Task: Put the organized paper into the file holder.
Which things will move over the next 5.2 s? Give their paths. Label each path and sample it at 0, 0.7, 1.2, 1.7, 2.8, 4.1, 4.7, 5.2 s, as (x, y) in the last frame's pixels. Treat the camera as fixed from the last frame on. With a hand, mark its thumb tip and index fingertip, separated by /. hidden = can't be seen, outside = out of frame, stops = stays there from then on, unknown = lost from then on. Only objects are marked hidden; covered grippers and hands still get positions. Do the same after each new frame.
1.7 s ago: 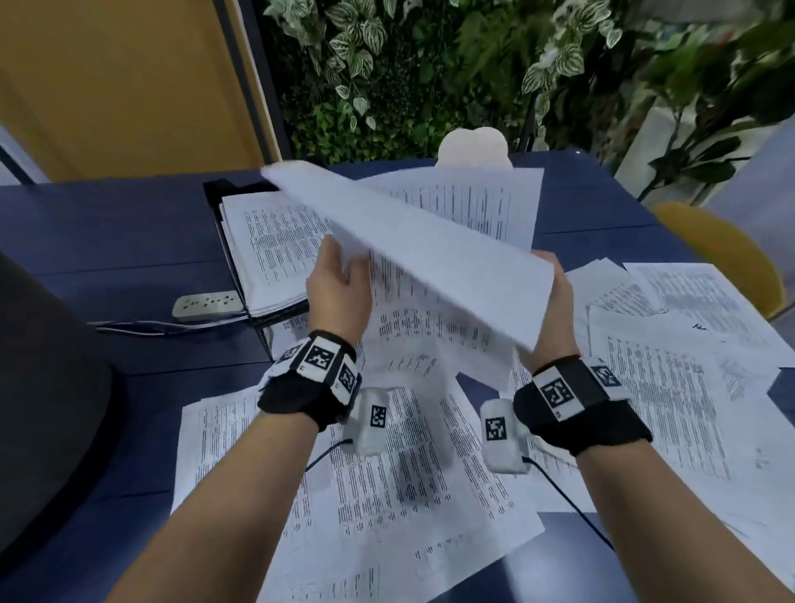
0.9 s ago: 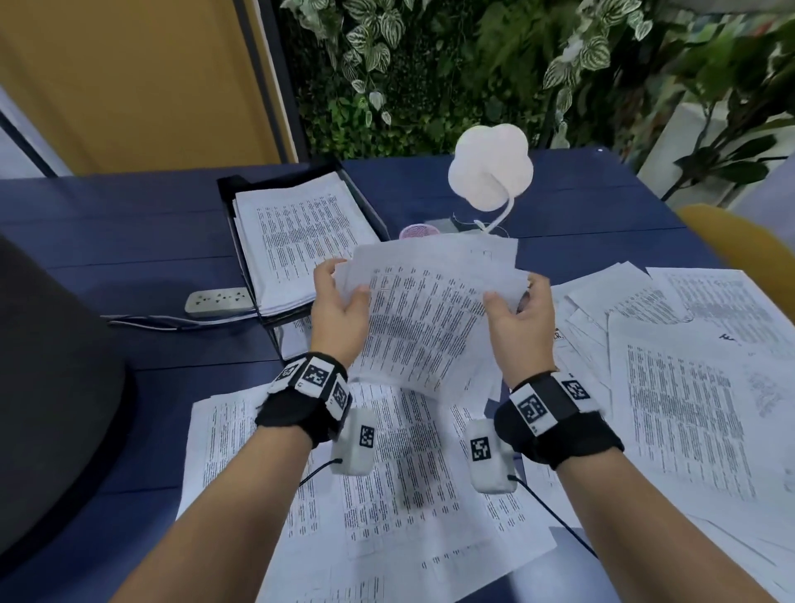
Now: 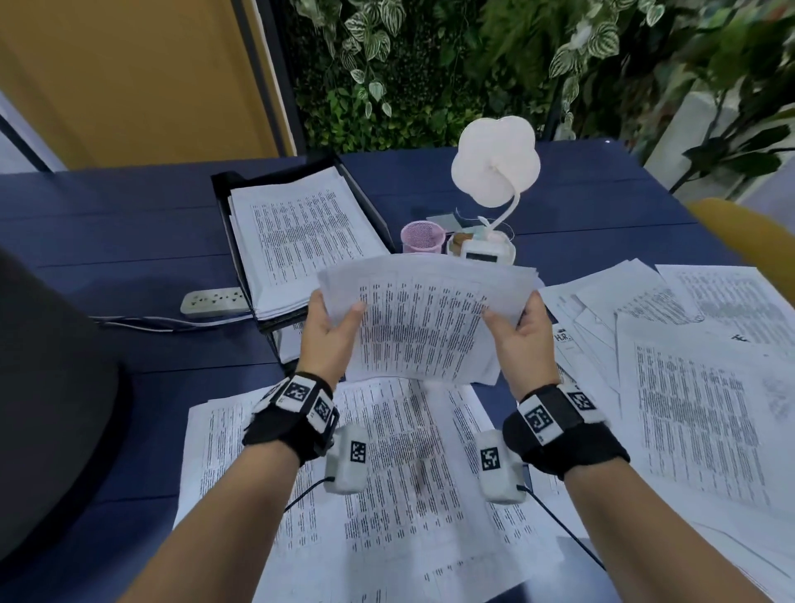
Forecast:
stack of printed sheets: (425, 320) (435, 310) (424, 251) (427, 343) (420, 276) (388, 398) (341, 363) (335, 331)
left hand: (364, 299)/(344, 283) (389, 292)/(384, 274) (362, 274)/(353, 258) (365, 333)/(354, 313) (374, 294)/(332, 275) (357, 411)/(348, 405) (298, 398)/(295, 394) (291, 359)/(278, 351)
right hand: (486, 310)/(497, 290) (482, 306)/(485, 289) (503, 311)/(506, 294) (506, 320)/(513, 310) (484, 328)/(475, 305) (460, 420)/(457, 408) (422, 386)/(410, 376) (400, 328)/(392, 321)

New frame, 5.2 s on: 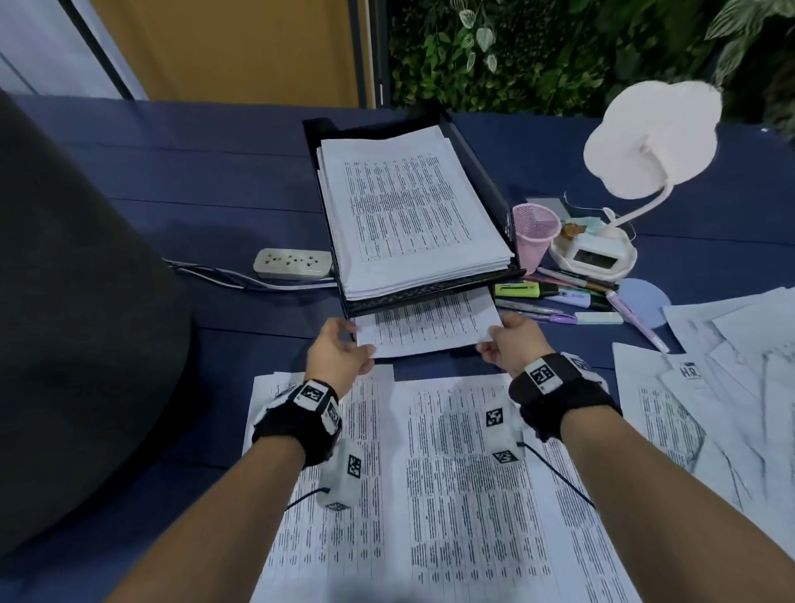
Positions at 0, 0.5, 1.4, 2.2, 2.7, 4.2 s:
stack of printed sheets: (429, 485) (429, 485) (413, 479) (439, 475) (449, 476) (458, 454)
left hand: (370, 345)/(358, 334) (372, 334)/(367, 325) (314, 415)/(278, 401) (376, 416)/(342, 390) (401, 436)/(368, 403) (389, 394)/(392, 391)
right hand: (495, 330)/(486, 319) (483, 309)/(485, 300) (529, 412)/(536, 399) (532, 437)/(563, 436) (538, 454)/(548, 435) (546, 444)/(548, 433)

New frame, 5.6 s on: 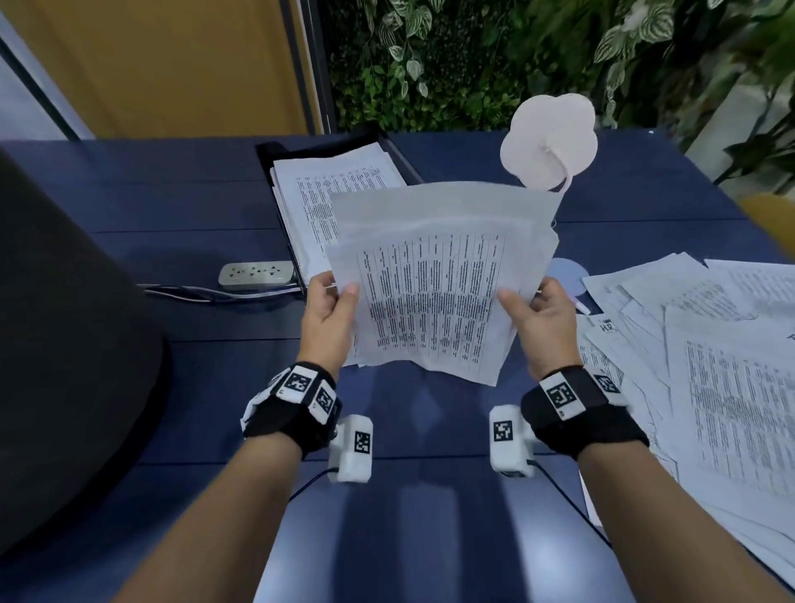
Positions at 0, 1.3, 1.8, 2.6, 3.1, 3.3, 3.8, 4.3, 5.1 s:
stack of printed sheets: (435, 283) (436, 276) (393, 210) (430, 239) (417, 321) (414, 319) (419, 317) (417, 322) (407, 271)
left hand: (355, 281)/(348, 271) (378, 269)/(371, 252) (337, 251)/(325, 238) (320, 284)/(316, 263) (333, 311)/(327, 293) (339, 320)/(332, 301) (335, 280)/(326, 265) (331, 288)/(334, 272) (325, 258)/(251, 213)
right hand: (500, 291)/(513, 278) (486, 283)/(492, 263) (495, 286)/(502, 276) (526, 271)/(528, 254) (511, 306)/(517, 292) (508, 311)/(508, 290) (514, 304)/(511, 282) (525, 287)/(498, 259) (493, 267)/(478, 258)

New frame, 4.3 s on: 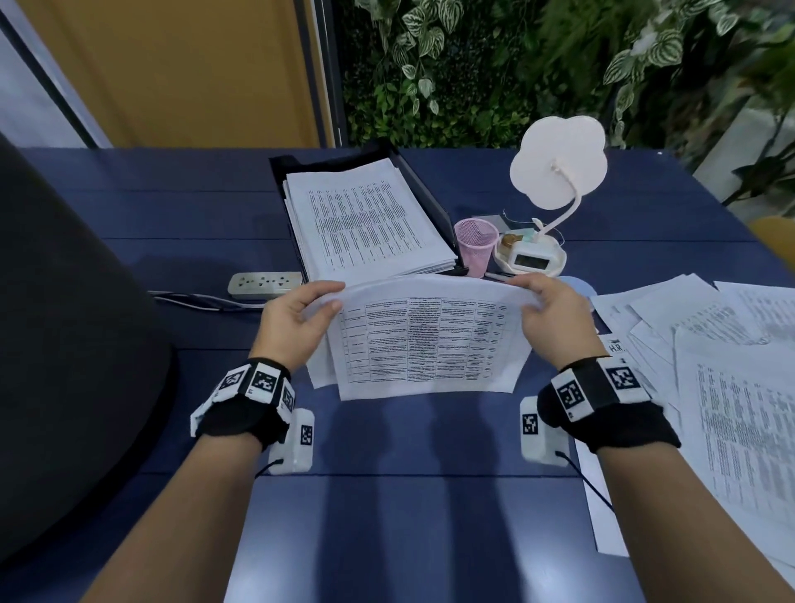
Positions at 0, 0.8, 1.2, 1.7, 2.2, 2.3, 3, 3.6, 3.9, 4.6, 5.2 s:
stack of printed sheets: (425, 338) (416, 286) (443, 242) (435, 298) (388, 224) (383, 214) (360, 227) stops
stack of printed sheets: (743, 435) (743, 435) (743, 435) (743, 435) (743, 435) (743, 435) (743, 435) (743, 435) (743, 435) (766, 433) (731, 442)
pile of loose printed papers: (652, 354) (652, 354) (652, 354) (652, 354) (652, 354) (652, 354) (652, 354) (652, 354) (652, 354) (671, 381) (629, 388)
left hand: (340, 302)/(344, 287) (337, 272)/(265, 226) (366, 285)/(362, 274) (374, 318)/(371, 309) (343, 289)/(304, 247) (340, 290)/(323, 253) (328, 274)/(327, 268) (365, 293)/(350, 278) (427, 338)/(399, 292) (543, 435)/(499, 374) (593, 458)/(563, 391)
right hand: (535, 307)/(507, 277) (503, 286)/(489, 276) (489, 309)/(487, 286) (483, 341)/(479, 321) (472, 296)/(464, 289) (466, 277)/(457, 269) (438, 254)/(441, 247) (492, 300)/(485, 289) (555, 355)/(547, 342) (659, 420)/(685, 392) (653, 426)/(648, 421)

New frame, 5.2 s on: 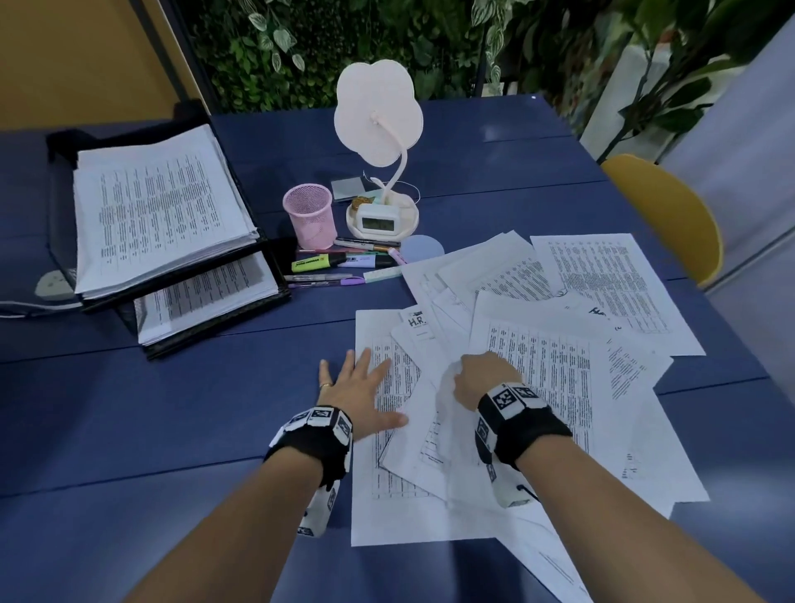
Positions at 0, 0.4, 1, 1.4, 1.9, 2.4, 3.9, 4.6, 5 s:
stack of printed sheets: (547, 379) (469, 413) (383, 438) (372, 437) (369, 433) (362, 426) (349, 401) (372, 409) (368, 345)
pile of loose printed papers: (453, 342) (419, 346) (373, 332) (372, 330) (378, 431) stops
left hand: (407, 416)/(389, 354) (348, 424)/(344, 355) (287, 383)/(287, 341) (297, 415)/(290, 353) (338, 405)/(308, 365) (320, 393)/(299, 374) (276, 380)/(269, 355) (312, 388)/(298, 356) (299, 345)/(291, 333)
right hand: (466, 376)/(471, 371) (461, 366)/(469, 346) (414, 383)/(449, 355) (406, 373)/(450, 345) (408, 387)/(445, 349) (465, 372)/(462, 351) (435, 376)/(438, 365) (425, 377)/(436, 365) (414, 336)/(416, 315)

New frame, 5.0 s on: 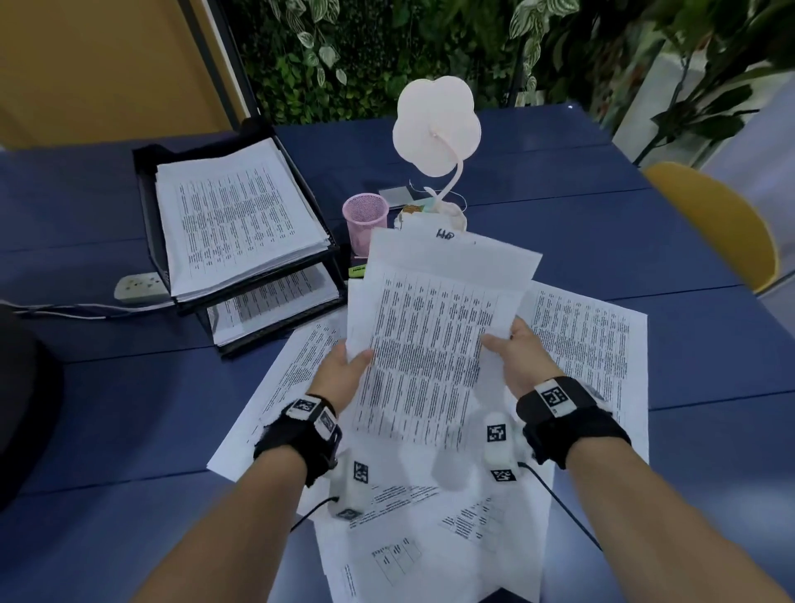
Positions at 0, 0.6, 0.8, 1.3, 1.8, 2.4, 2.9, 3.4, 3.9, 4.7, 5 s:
stack of printed sheets: (429, 348) (408, 273) (413, 279) (419, 284) (416, 262) (380, 232) (304, 231) (219, 192) (220, 211) (229, 216) (229, 216)
left hand: (371, 347)/(359, 335) (344, 278)/(334, 252) (361, 293)/(333, 271) (361, 292)/(336, 268) (358, 285)/(334, 265) (325, 274)/(316, 262) (268, 307)/(260, 278) (186, 258)/(160, 219) (233, 270)/(211, 250) (286, 296)/(290, 292) (347, 354)/(351, 341)
right hand: (481, 340)/(482, 320) (482, 274)/(491, 244) (485, 295)/(492, 263) (487, 299)/(488, 277) (483, 286)/(482, 270) (463, 319)/(462, 307) (399, 296)/(398, 290) (329, 243)/(320, 240) (314, 230)/(313, 215) (378, 291)/(381, 283) (443, 351)/(443, 340)

